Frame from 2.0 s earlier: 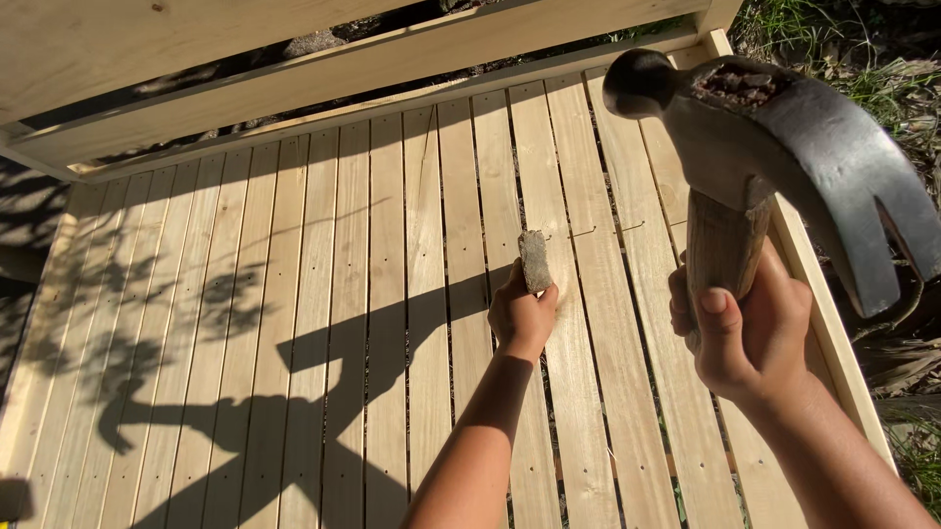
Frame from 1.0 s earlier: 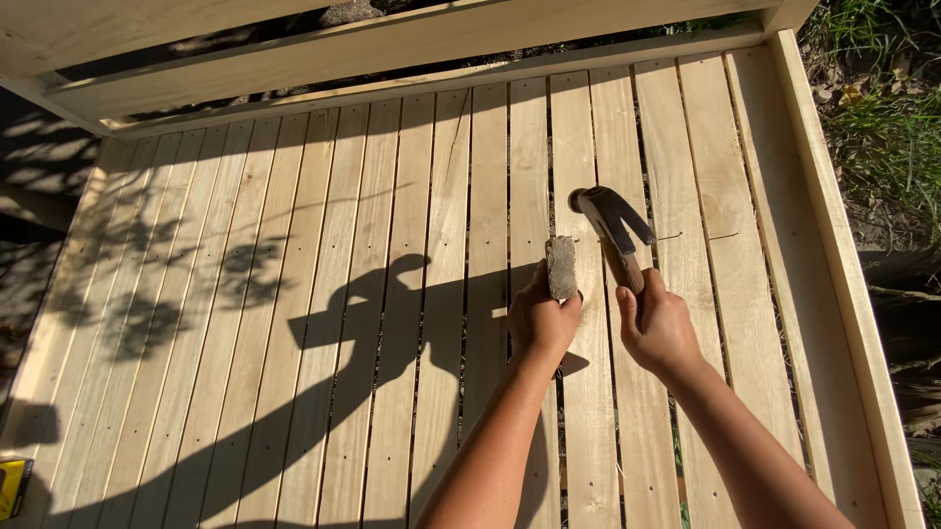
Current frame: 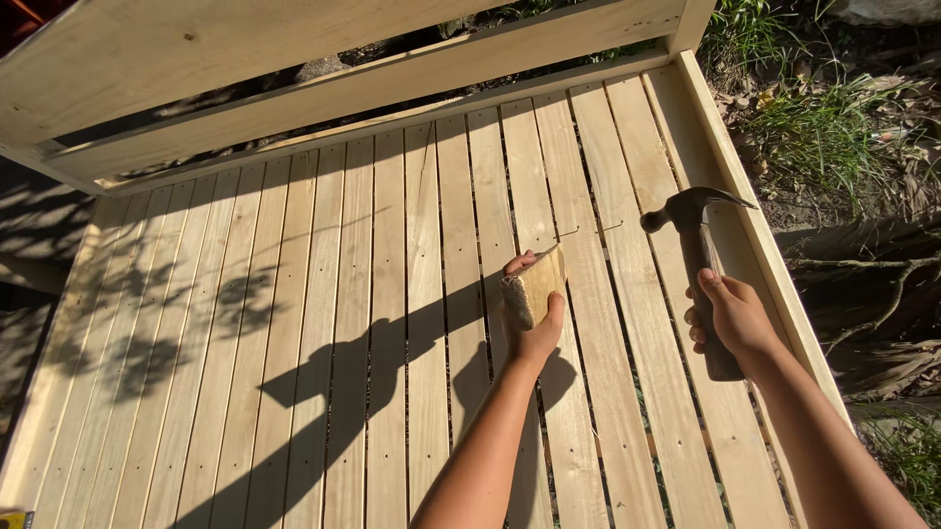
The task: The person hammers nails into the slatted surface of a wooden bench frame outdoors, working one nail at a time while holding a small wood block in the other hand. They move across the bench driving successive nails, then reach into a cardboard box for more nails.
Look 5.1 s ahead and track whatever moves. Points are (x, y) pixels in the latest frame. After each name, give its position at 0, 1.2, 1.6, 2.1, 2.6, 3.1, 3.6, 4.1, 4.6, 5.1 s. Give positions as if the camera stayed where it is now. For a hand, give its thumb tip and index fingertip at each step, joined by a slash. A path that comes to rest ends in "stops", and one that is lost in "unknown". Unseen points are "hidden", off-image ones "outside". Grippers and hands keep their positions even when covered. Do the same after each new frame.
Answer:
claw hammer with wooden handle: (700, 262) (757, 223) (724, 259) (606, 252) (582, 247) (597, 251) (743, 287) (757, 278) (769, 264) (775, 243)
small wood block: (535, 288) (598, 232) (588, 244) (566, 264) (567, 267) (560, 258) (549, 233) (583, 285) (642, 229) (648, 230)
left hand: (550, 292)/(530, 258) (601, 232)/(560, 220) (601, 250)/(574, 239) (580, 271)/(569, 249) (582, 274)/(563, 250) (579, 271)/(554, 235) (569, 249)/(552, 218) (607, 287)/(581, 256) (658, 238)/(622, 236) (663, 233)/(630, 231)
right hand: (704, 271)/(691, 298) (722, 302)/(725, 299) (724, 291)/(710, 305) (609, 273)/(627, 281) (588, 275)/(610, 285) (597, 264)/(617, 278) (751, 291)/(733, 320) (762, 290)/(738, 314) (771, 315)/(782, 327) (797, 290)/(796, 302)

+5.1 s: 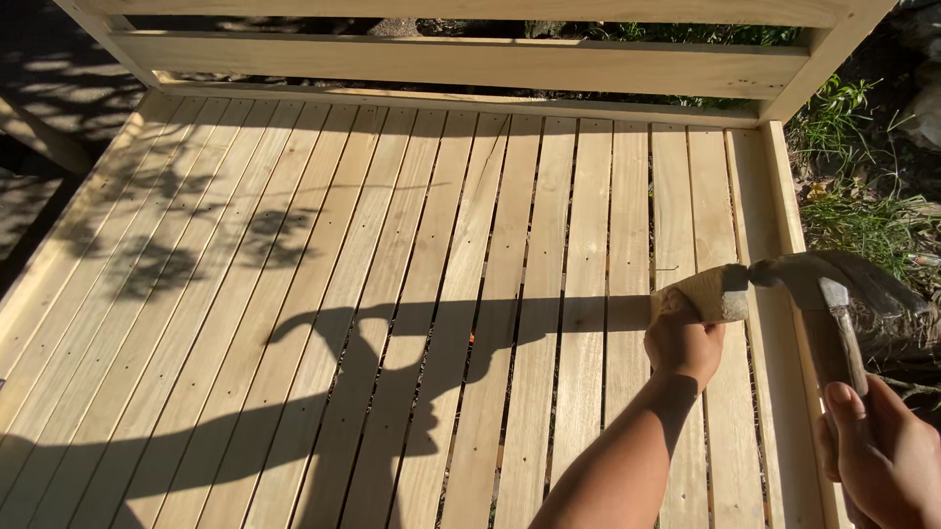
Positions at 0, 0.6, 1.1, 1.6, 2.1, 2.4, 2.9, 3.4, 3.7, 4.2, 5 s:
claw hammer with wooden handle: (831, 345) (820, 378) (763, 309) (738, 285) (705, 296) (704, 313) (926, 503) outside outside outside outside
small wood block: (710, 295) (691, 307) (670, 323) (671, 328) (670, 318) (671, 311) (791, 368) (713, 367) (682, 360) (750, 318) (744, 310)
left hand: (725, 303)/(690, 291) (705, 326)/(675, 310) (686, 358)/(669, 303) (686, 362)/(664, 305) (686, 355)/(666, 299) (683, 346)/(668, 288) (826, 355)/(796, 314) (747, 363)/(731, 314) (701, 366)/(677, 330) (765, 333)/(743, 319) (766, 326)/(729, 323)
right hand: (843, 397)/(835, 408) (827, 410)/(799, 422) (751, 360)/(766, 353) (722, 332)/(731, 338) (693, 329)/(706, 344) (686, 327)/(690, 355) (877, 515)/(877, 514) (863, 428)/(880, 423) (925, 495)/outside outside outside

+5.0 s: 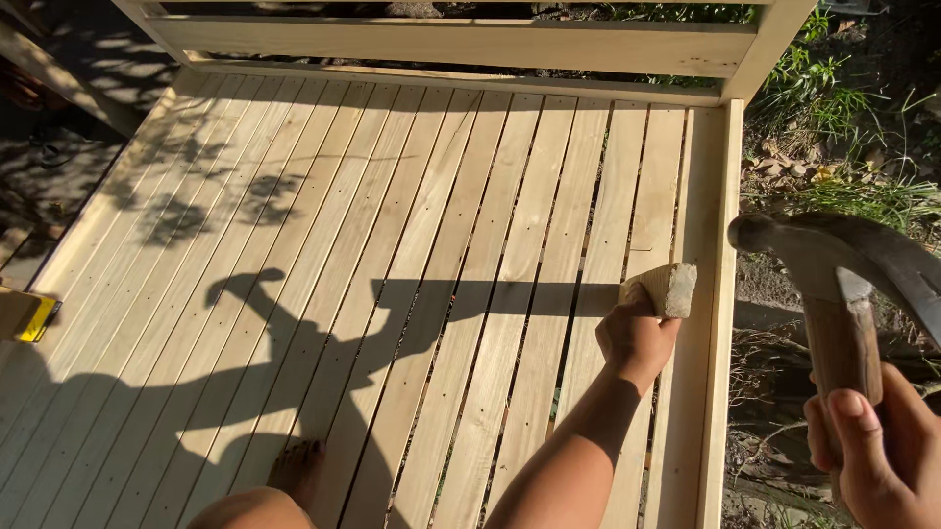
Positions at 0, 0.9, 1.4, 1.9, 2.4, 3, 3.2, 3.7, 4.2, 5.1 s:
claw hammer with wooden handle: (841, 338) (806, 391) (812, 263) (717, 228) (705, 259) (749, 246) (740, 213) (541, 122) (55, 97) outside
small wood block: (663, 291) (657, 300) (657, 307) (645, 310) (651, 306) (688, 217) (583, 209) (339, 174) outside outside
left hand: (679, 307)/(650, 303) (674, 316)/(652, 308) (643, 345)/(648, 297) (624, 351)/(631, 296) (649, 347)/(620, 265) (696, 234)/(677, 190) (601, 210)/(586, 172) (333, 165)/(314, 133) outside outside
right hand: (830, 396)/(817, 394) (759, 409)/(770, 407) (797, 312)/(787, 325) (704, 261)/(712, 284) (687, 280)/(701, 300) (726, 232)/(715, 267) (699, 222)/(708, 236) (492, 185)/(506, 191) outside/(40, 166) outside

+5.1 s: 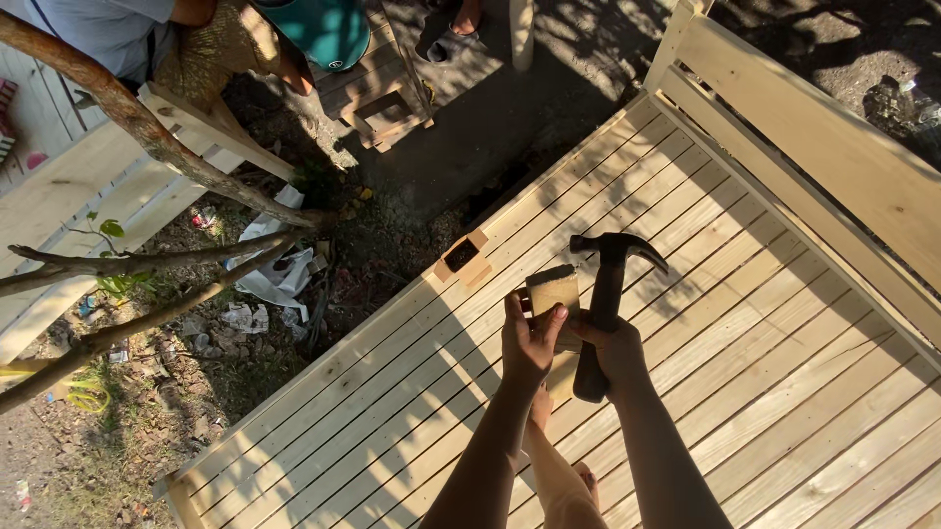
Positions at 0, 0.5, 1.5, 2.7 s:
claw hammer with wooden handle: (606, 298) (565, 289) (539, 301) (557, 356)
small wood block: (554, 306) (532, 306) (523, 295) (523, 295)
left hand: (563, 313)/(538, 300) (529, 284)/(522, 273) (469, 290)/(467, 291) (511, 298)/(509, 288)
right hand: (575, 324)/(575, 318) (536, 299)/(540, 297) (515, 306)/(524, 315) (545, 349)/(556, 356)

